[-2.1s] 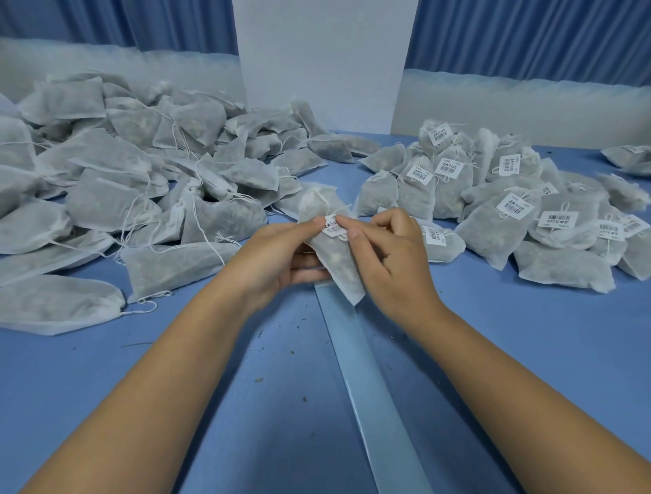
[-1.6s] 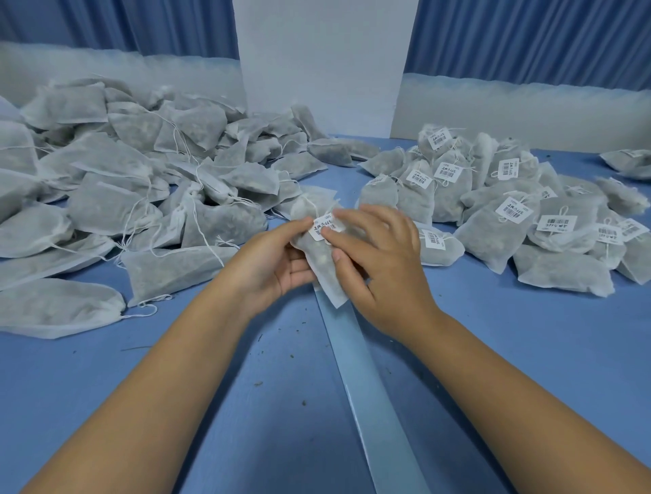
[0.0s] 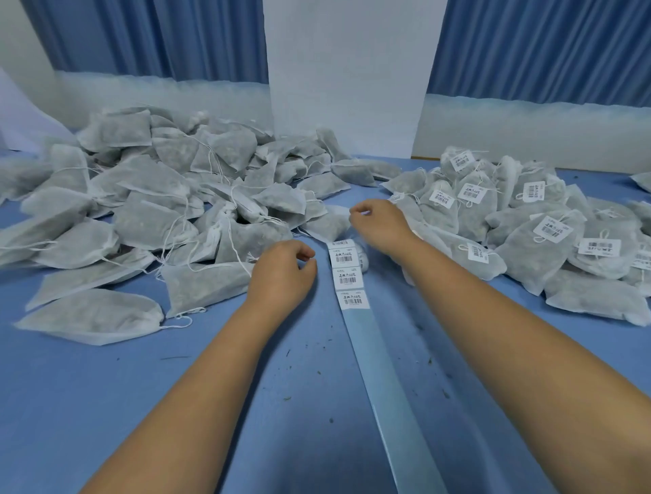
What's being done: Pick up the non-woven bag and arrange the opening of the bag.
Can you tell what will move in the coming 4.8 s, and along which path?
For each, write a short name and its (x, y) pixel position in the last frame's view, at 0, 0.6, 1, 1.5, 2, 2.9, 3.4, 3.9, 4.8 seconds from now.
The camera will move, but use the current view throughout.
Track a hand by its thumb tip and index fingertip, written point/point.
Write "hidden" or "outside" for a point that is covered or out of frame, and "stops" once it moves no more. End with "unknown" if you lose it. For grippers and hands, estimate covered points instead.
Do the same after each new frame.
white non-woven drawstring bag: (328, 224) (365, 171) (312, 227) (317, 287) (312, 295) (307, 299) (301, 302) stops
left hand: (308, 256)/(309, 251) (306, 252)/(308, 246) (287, 203)/(309, 211) (324, 245)/(328, 257) (329, 263)/(331, 246) (340, 262)/(351, 269) (342, 272)/(343, 275) (337, 251)/(344, 249) (348, 257)/(352, 269)
right hand: (352, 216)/(348, 212) (357, 179)/(380, 180) (300, 255)/(333, 242) (334, 248)/(327, 227) (387, 208)/(365, 212) (366, 243)/(368, 209) (352, 246)/(346, 251) (343, 270)/(336, 275) (351, 257)/(348, 256)

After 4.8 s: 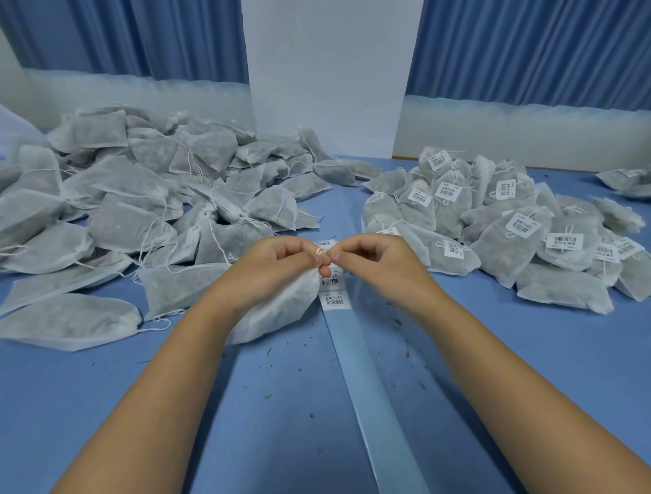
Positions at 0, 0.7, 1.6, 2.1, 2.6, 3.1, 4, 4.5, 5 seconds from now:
white non-woven drawstring bag: (279, 305) (278, 305) (279, 308) (279, 306) (279, 307) (277, 308) (275, 309) (272, 308) (272, 319)
left hand: (327, 256)/(332, 267) (321, 254)/(324, 262) (325, 265)/(338, 266) (322, 258)/(328, 261) (322, 259)/(322, 266) (321, 265)/(324, 269) (318, 261)/(322, 278) (311, 254)/(319, 267) (334, 276)/(330, 287)
right hand: (331, 256)/(328, 255) (330, 261)/(325, 260) (345, 258)/(339, 248) (329, 267)/(326, 273) (331, 270)/(342, 260) (329, 269)/(324, 279) (333, 265)/(326, 262) (315, 270)/(318, 264) (329, 254)/(328, 254)

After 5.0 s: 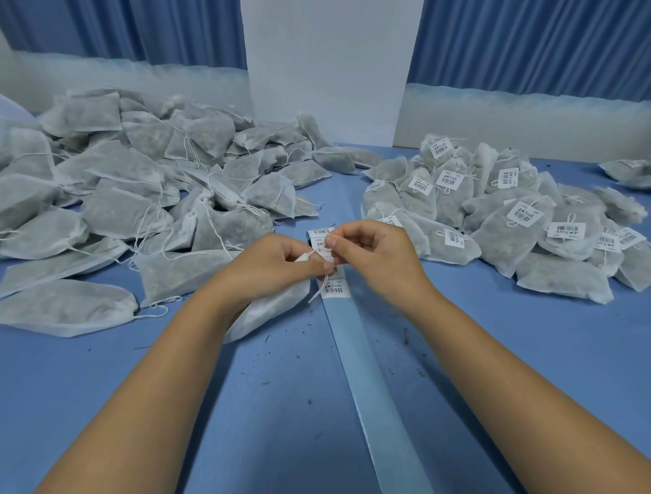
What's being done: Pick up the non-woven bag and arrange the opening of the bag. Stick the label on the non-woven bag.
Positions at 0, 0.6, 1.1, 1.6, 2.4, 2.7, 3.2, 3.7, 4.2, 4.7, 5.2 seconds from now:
white non-woven drawstring bag: (271, 306) (281, 316) (285, 303) (297, 276) (304, 257) (303, 274) (302, 271) (300, 268) (307, 246) (295, 252) (291, 250)
left hand: (333, 264)/(329, 274) (329, 259)/(313, 270) (324, 243)/(324, 273) (300, 221)/(291, 228) (298, 197)/(290, 215) (311, 229)/(306, 242) (298, 212)/(305, 220) (293, 212)/(299, 219) (310, 215)/(314, 218) (297, 240)/(295, 242) (303, 236)/(312, 239)
right hand: (328, 241)/(327, 241) (354, 223)/(355, 225) (365, 214)/(365, 217) (323, 231)/(323, 230) (307, 251)/(307, 254) (309, 258)/(308, 256) (311, 261)/(309, 259) (313, 266)/(310, 264) (317, 251)/(312, 246) (352, 253)/(347, 244) (341, 260)/(349, 253)

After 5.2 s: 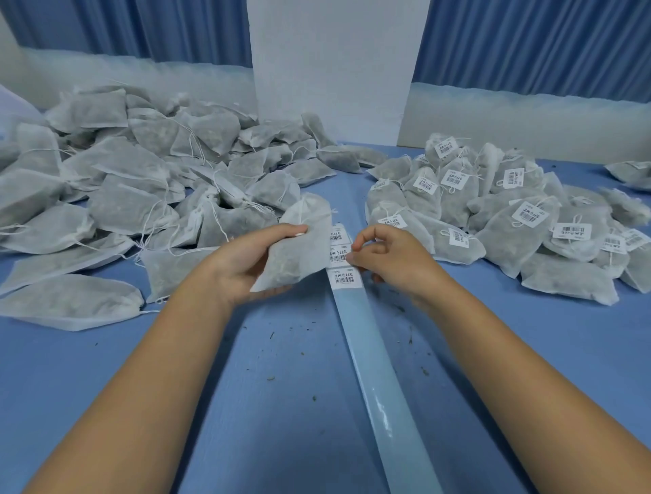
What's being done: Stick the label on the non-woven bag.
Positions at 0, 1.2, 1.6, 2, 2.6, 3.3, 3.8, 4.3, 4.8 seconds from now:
white non-woven drawstring bag: (296, 247) (286, 247) (286, 248) (300, 257) (325, 283) (322, 269) (328, 269) (329, 265) (327, 261)
white barcode label: (345, 278) (332, 262) (327, 264) (356, 200) (356, 204) (336, 234) (339, 235) (336, 234) (337, 228)
left hand: (309, 234)/(317, 237) (304, 238)/(320, 247) (304, 240)/(318, 246) (310, 242)/(311, 244) (347, 271)/(339, 270) (333, 255)/(330, 254) (346, 238)/(339, 246) (330, 222)/(345, 236) (327, 225)/(339, 235)
right hand: (345, 257)/(354, 251) (335, 261)/(335, 246) (337, 260)/(336, 256) (365, 216)/(366, 201) (345, 222)/(357, 196) (347, 222)/(345, 226) (337, 234)/(344, 226) (343, 227)/(331, 235) (341, 234)/(331, 231)

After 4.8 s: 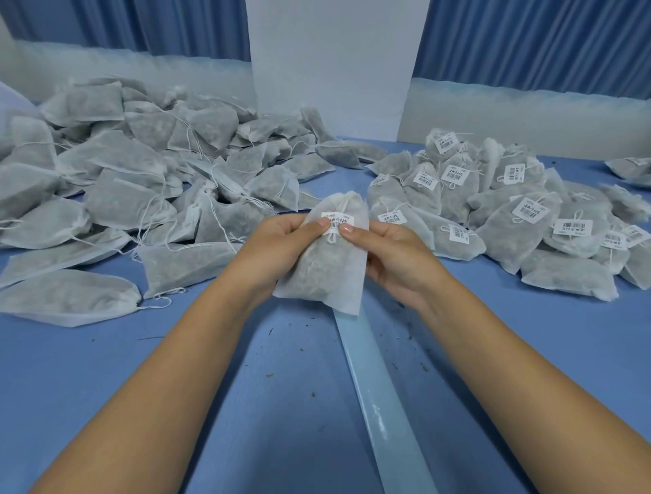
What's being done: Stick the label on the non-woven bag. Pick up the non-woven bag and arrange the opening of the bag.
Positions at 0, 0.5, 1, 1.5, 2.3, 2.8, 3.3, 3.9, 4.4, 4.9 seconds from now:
white non-woven drawstring bag: (328, 256) (353, 209) (415, 208) stops
white non-woven drawstring bag: (234, 219) (234, 219) (234, 219) (239, 217) (272, 244) (289, 237) (286, 247) (301, 261) (292, 263) (303, 262)
white barcode label: (337, 223) (384, 215) (431, 208) stops
left hand: (327, 220)/(339, 231) (304, 198)/(319, 211) (272, 234)/(277, 219) (219, 217)/(204, 228) (319, 220)/(321, 225) (311, 237)/(309, 216) (293, 223)/(294, 222) (331, 249)/(335, 257) (318, 233)/(330, 236) (318, 234)/(332, 247)
right hand: (340, 229)/(330, 226) (369, 218)/(372, 215) (384, 237)/(378, 216) (369, 238)/(355, 234) (315, 245)/(321, 215) (323, 242)/(323, 249) (361, 200)/(346, 200) (362, 207)/(355, 211) (341, 224)/(333, 220) (339, 231)/(338, 224)

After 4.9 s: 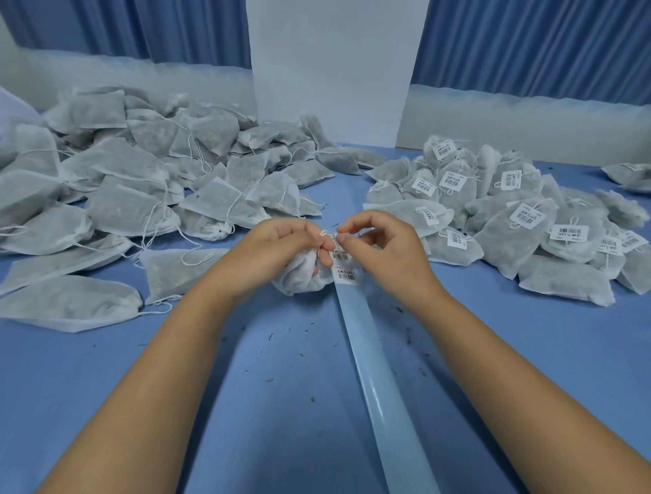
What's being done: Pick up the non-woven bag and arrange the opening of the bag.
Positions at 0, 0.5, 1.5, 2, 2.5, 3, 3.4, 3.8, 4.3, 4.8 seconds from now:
white non-woven drawstring bag: (302, 270) (302, 269) (305, 274) (302, 274) (304, 277) (307, 288) (308, 287) (315, 297) (328, 305) (326, 270)
left hand: (317, 240)/(331, 253) (318, 237)/(328, 248) (315, 243)/(318, 253) (312, 238)/(319, 249) (315, 239)/(330, 249) (341, 266)/(338, 260) (334, 253)/(331, 264) (335, 254)/(318, 266) (349, 269)/(344, 285) (356, 275)/(340, 268)
right hand: (339, 237)/(337, 230) (333, 248)/(332, 251) (331, 246)/(327, 250) (334, 248)/(333, 240) (324, 250)/(325, 248) (330, 241)/(328, 240) (351, 219)/(353, 222) (358, 216)/(360, 220) (350, 222)/(351, 226) (374, 208)/(373, 212)

